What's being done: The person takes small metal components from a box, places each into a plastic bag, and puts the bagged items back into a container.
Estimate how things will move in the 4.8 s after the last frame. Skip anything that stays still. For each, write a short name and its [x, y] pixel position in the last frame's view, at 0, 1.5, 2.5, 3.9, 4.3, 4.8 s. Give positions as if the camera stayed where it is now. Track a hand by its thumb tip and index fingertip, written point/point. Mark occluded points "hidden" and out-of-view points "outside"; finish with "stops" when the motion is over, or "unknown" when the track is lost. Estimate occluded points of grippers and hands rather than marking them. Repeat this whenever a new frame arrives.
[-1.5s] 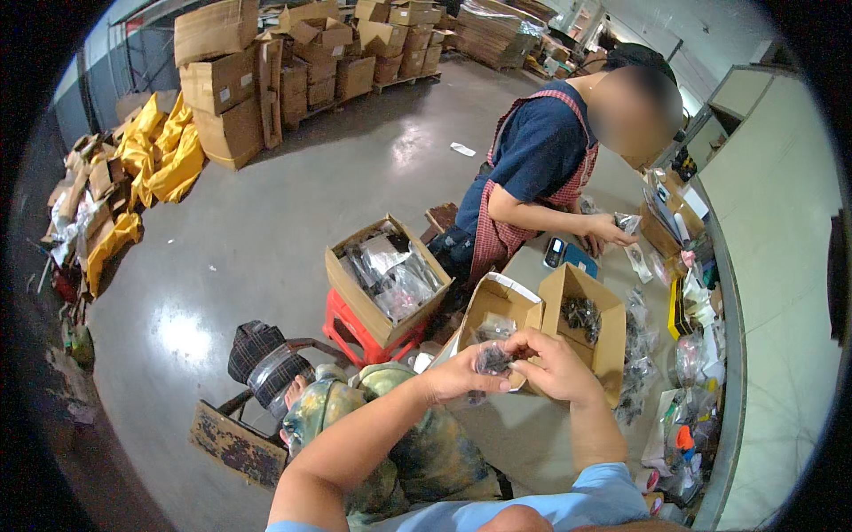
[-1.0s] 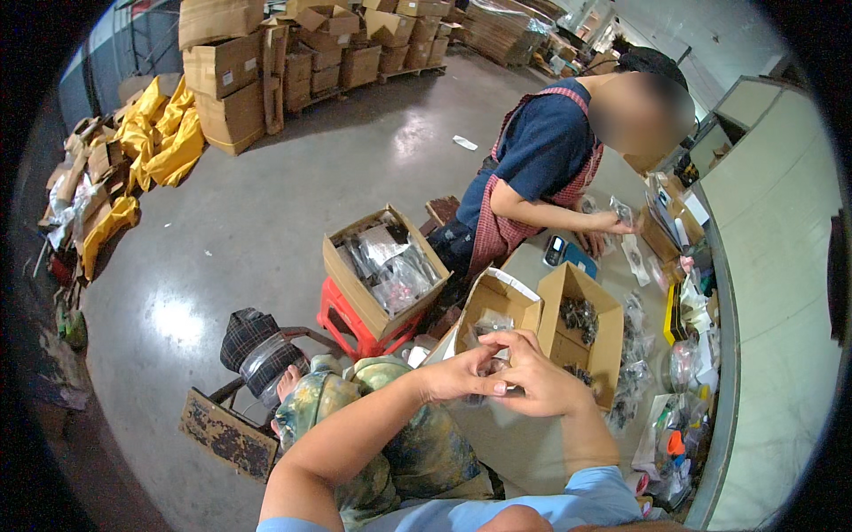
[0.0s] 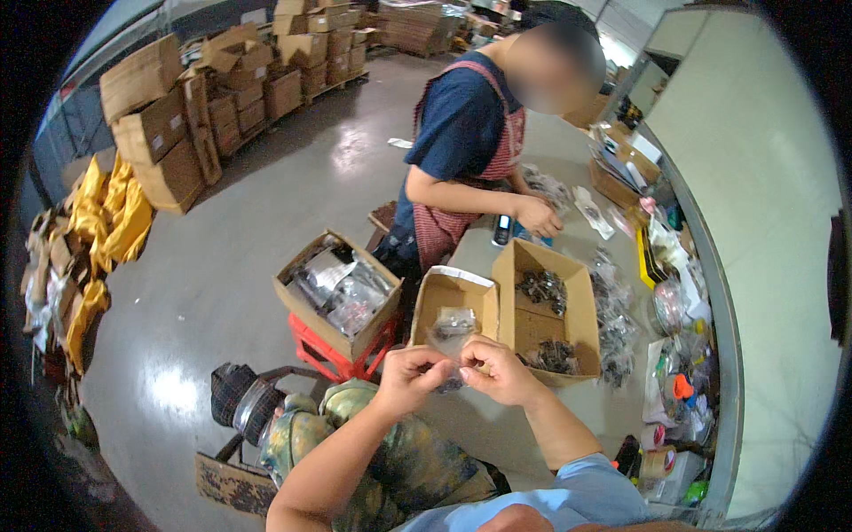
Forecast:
small clear zip bag: hidden [440, 340] [406, 340] [446, 371] [445, 390] [446, 384]
left hand: [449, 364]/[448, 366] [417, 338]/[415, 327] [407, 338]/[408, 338] [448, 378]/[451, 348] [454, 394]/[455, 361] [450, 386]/[451, 359]
right hand: [464, 372]/[468, 366] [441, 347]/[441, 346] [496, 307]/[500, 294] [445, 402]/[448, 384] [444, 427]/[444, 401] [445, 425]/[441, 398]

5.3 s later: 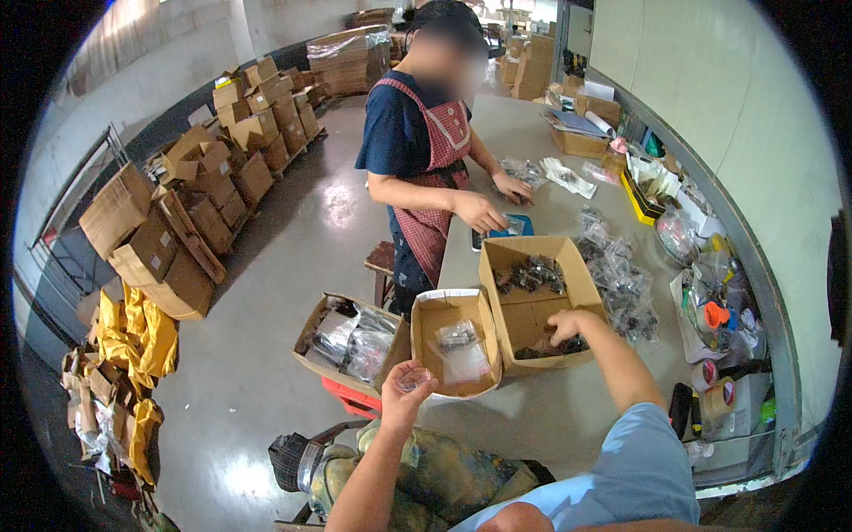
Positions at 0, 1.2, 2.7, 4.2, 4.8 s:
small clear zip bag: [411, 380] [419, 378] [450, 402] [429, 424] [429, 435]
bunch of small dark metal components: hidden [555, 304] [459, 401] [433, 422] [430, 439]
left hand: [434, 382]/[420, 365] [442, 381]/[424, 362] [472, 418]/[470, 371] [448, 417]/[460, 379] [446, 421]/[433, 350]
right hand: [553, 345]/[549, 323] [559, 293]/[565, 296] [457, 402]/[443, 388] [445, 401]/[427, 387] [446, 433]/[440, 418]

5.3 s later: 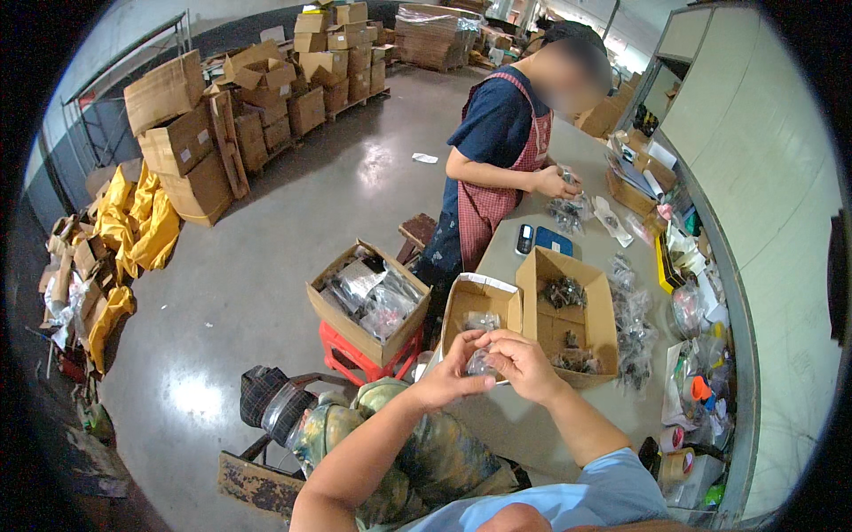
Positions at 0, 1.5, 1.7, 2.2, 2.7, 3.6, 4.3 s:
small clear zip bag: [481, 363] [483, 369] [490, 379] hidden hidden hidden hidden
bunch of small dark metal components: [479, 366] [474, 376] [483, 387] hidden hidden hidden hidden
left hand: [490, 378]/[485, 334] [471, 355]/[471, 361] [477, 358]/[476, 362] [459, 348]/[453, 340] [460, 342]/[454, 339] [476, 357]/[474, 356] [473, 367]/[468, 357]
right hand: [487, 358]/[485, 354] [502, 377]/[507, 375] [522, 379]/[528, 378] [551, 338]/[551, 337] [487, 360]/[491, 358] [488, 371]/[490, 349] [485, 378]/[484, 363]

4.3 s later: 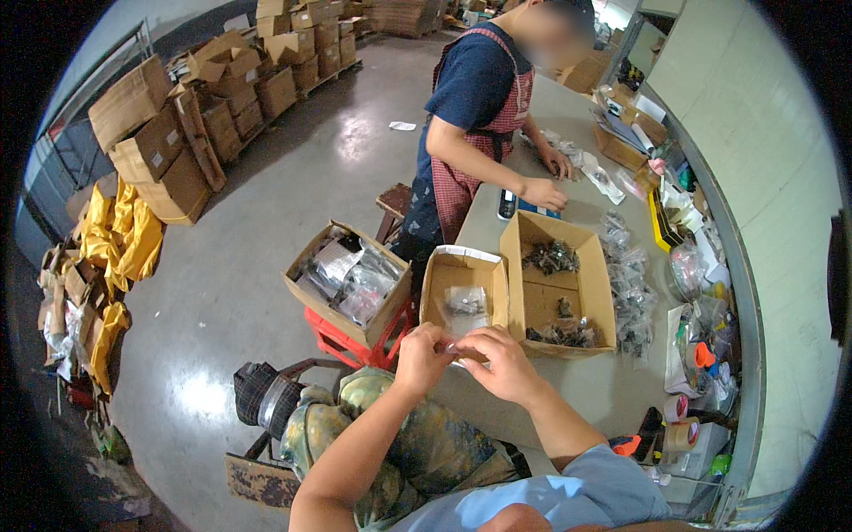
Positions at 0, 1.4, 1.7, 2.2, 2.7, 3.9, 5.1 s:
small clear zip bag: [453, 350] [454, 346] [458, 347] [449, 343] [465, 373] [452, 395] [464, 350]
bunch of small dark metal components: hidden [559, 262] [565, 254] [534, 294] [477, 361] [452, 386] hidden
left hand: [454, 351]/[448, 341] [466, 359]/[456, 332] [469, 362]/[458, 335] [466, 358]/[454, 331] [482, 391]/[483, 363] [473, 385]/[485, 343] [456, 347]/[457, 348]
right hand: [466, 364]/[463, 348] [557, 274]/[562, 271] [557, 256]/[563, 259] [513, 290]/[514, 278] [481, 364]/[470, 352] [471, 372]/[464, 364] [467, 355]/[472, 345]

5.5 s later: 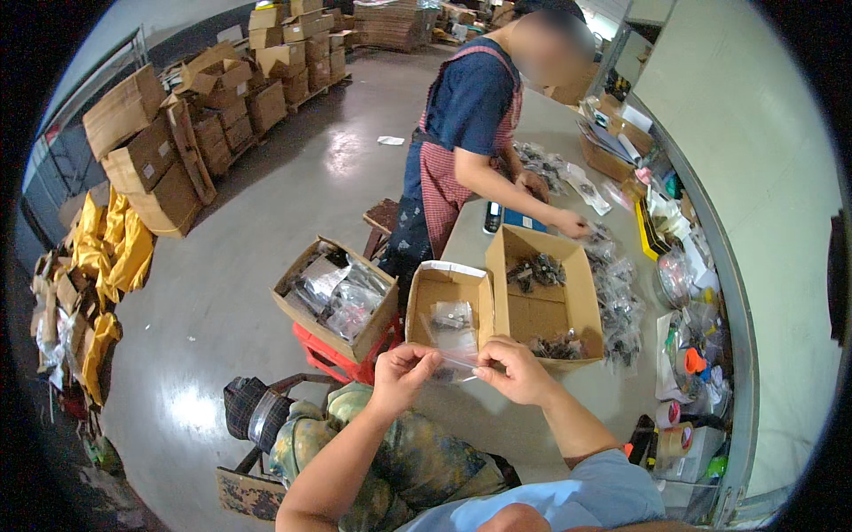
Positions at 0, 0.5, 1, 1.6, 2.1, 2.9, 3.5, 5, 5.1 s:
small clear zip bag: [455, 367] [577, 343] hidden hidden hidden hidden hidden hidden hidden
small clear zip bag: hidden hidden [443, 341] [441, 338] [429, 344] [416, 346] [422, 340] [416, 349] [417, 348]
left hand: [432, 356]/[436, 358] [417, 342]/[415, 332] [421, 347]/[417, 340] [418, 349]/[417, 347] [429, 352]/[428, 352] [418, 354]/[413, 351] [420, 346]/[416, 347] [426, 354]/[410, 316] [429, 354]/[412, 316]
right hand: [482, 367]/[490, 362] [517, 326]/[519, 323] [451, 352]/[450, 351] [445, 350]/[450, 349] [441, 351]/[440, 350] [487, 231]/[493, 217] [439, 309]/[434, 303] [432, 383]/[430, 366] [431, 382]/[430, 366]

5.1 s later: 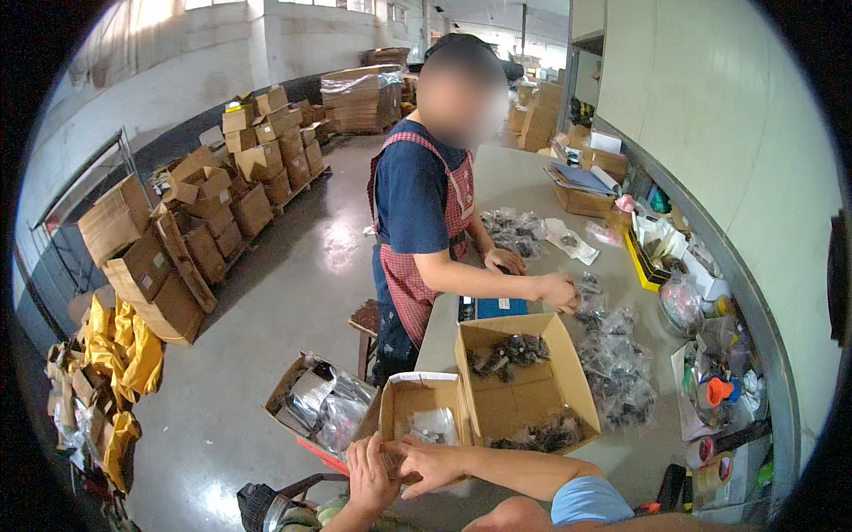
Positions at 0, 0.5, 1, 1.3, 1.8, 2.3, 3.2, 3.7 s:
left hand: [405, 468]/[379, 437] [409, 472]/[394, 448] [408, 474]/[399, 452] [410, 478]/[402, 454] [410, 481]/[400, 455] [410, 480]/[397, 459] [412, 482]/[399, 457] [413, 487]/[399, 462]
right hand: [409, 495]/[409, 478] [404, 501]/[413, 483] [403, 499]/[415, 482] [405, 498]/[412, 483] [402, 504]/[413, 486] [404, 506]/[415, 485] [552, 421]/[552, 409] [549, 431]/[543, 424]

